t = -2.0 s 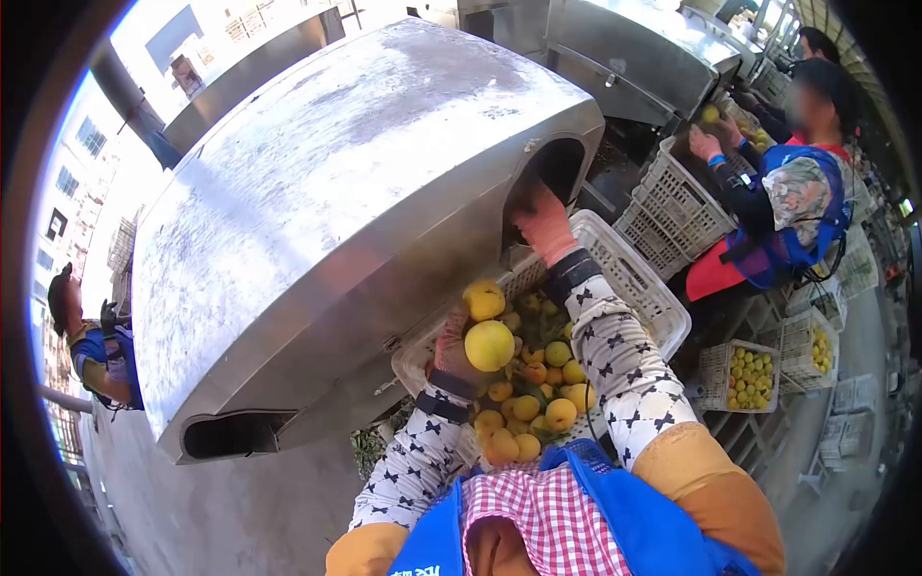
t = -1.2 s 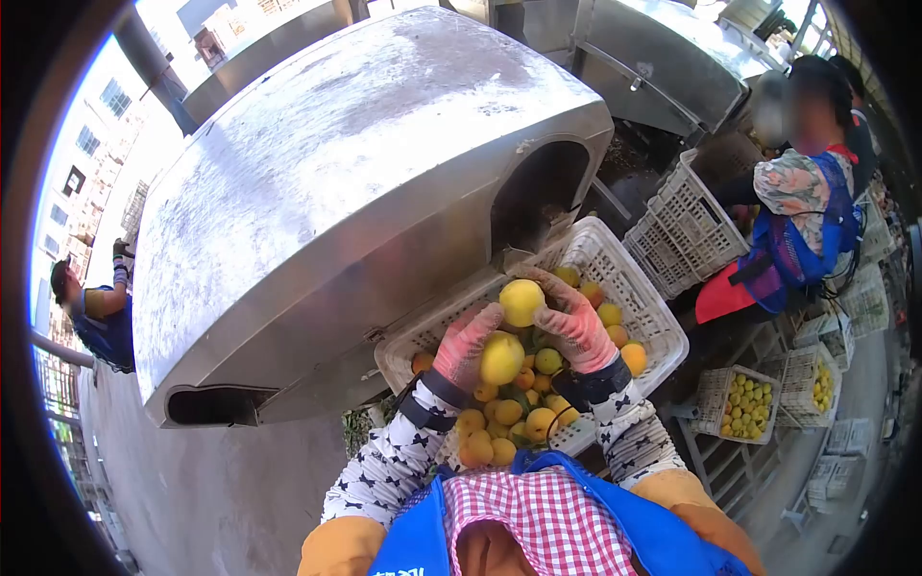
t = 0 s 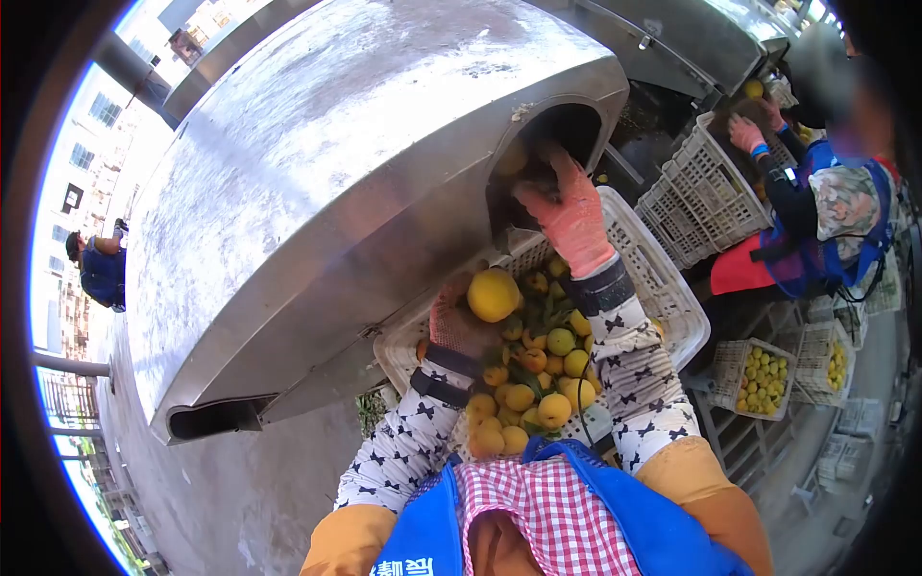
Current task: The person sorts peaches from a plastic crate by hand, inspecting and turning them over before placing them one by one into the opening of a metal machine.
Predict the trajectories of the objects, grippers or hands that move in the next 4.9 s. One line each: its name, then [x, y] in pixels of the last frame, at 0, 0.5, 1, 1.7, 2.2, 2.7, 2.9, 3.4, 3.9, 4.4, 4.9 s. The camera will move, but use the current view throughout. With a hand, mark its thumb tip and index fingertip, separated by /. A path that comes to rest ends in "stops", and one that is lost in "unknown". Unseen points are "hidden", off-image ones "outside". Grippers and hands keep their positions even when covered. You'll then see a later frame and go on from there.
yellow-green peach: [493, 294] [526, 282] [502, 155] hidden hidden hidden hidden hidden hidden hidden hidden
golden peach: [650, 341] [650, 341] [650, 341] [628, 339] [567, 308] [518, 195] [503, 180] hidden hidden hidden hidden
orange-yellow blushed peach: hidden hidden hidden [552, 398] [534, 347] [498, 284] [494, 285] [530, 205] hidden hidden hidden
left hand: [459, 278]/[478, 263] [487, 265]/[529, 258] [517, 373]/[510, 357] [554, 402]/[557, 378] [551, 331]/[554, 296] [478, 268]/[493, 254] [461, 275]/[482, 263] [486, 262]/[520, 261] [541, 418]/[532, 379] [529, 437]/[520, 420] [535, 424]/[524, 401]
right hand: [510, 210]/[531, 168] [515, 317]/[546, 245] [517, 173]/[534, 139] [638, 358]/[633, 330] [567, 340]/[571, 272] [511, 220]/[538, 161] [501, 206]/[528, 158] [505, 233]/[532, 178] [605, 304]/[605, 284] [592, 305]/[585, 280] [506, 209]/[519, 169]

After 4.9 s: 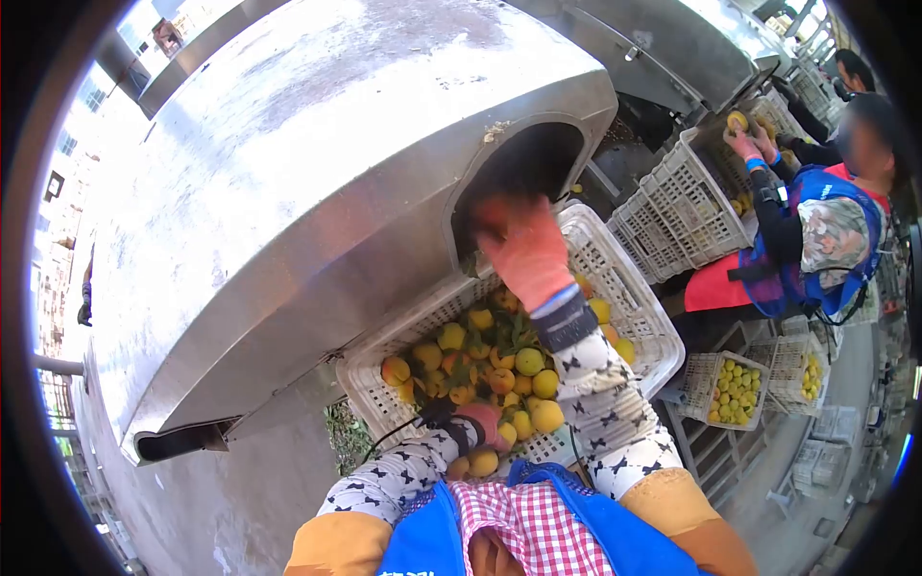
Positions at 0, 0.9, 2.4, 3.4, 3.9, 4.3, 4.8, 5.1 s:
red-blushed yellow peach: hidden [453, 352] [511, 234] hidden hidden hidden hidden hidden
yellow peach: hidden [460, 396] [474, 329] [508, 270] hidden hidden hidden hidden
left hand: [506, 445]/[494, 420] [417, 353]/[461, 340] [460, 299]/[470, 274] [463, 299]/[491, 288] [493, 419]/[467, 382] [493, 405]/[469, 380] [446, 327]/[481, 317] [430, 327]/[467, 317]
right hand: [480, 229]/[497, 187] [520, 340]/[501, 338] [497, 254]/[529, 202] [494, 313]/[517, 238] [510, 245]/[520, 214] [531, 369]/[527, 354] [519, 286]/[541, 220] [487, 233]/[508, 174]

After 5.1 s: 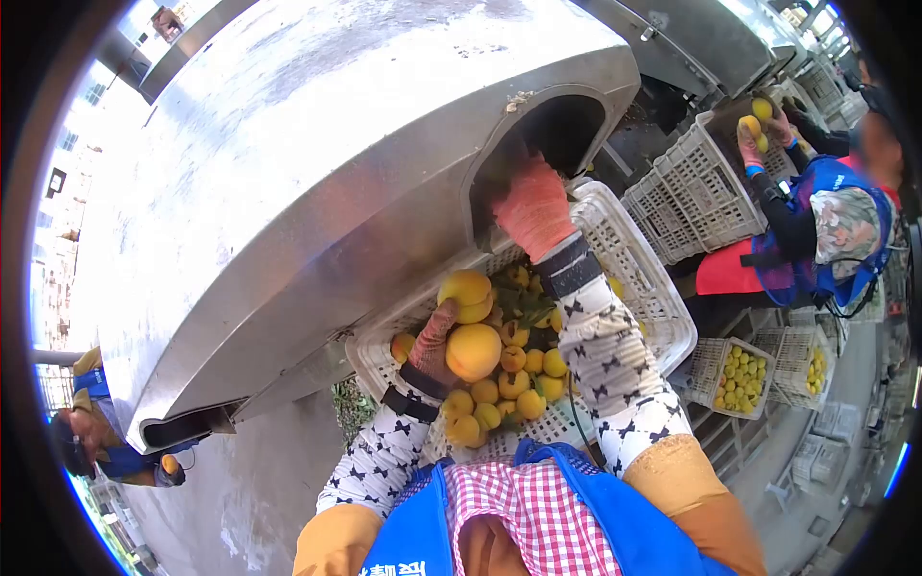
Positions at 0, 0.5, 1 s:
creased yellow peach: [465, 295] [516, 249] hidden
orange peach: [473, 351] [499, 343] [478, 300]
left hand: [444, 303]/[481, 293] [453, 262]/[520, 273] [445, 274]/[480, 263]
right hand: [503, 208]/[525, 148] [510, 277]/[532, 212] [490, 323]/[501, 234]

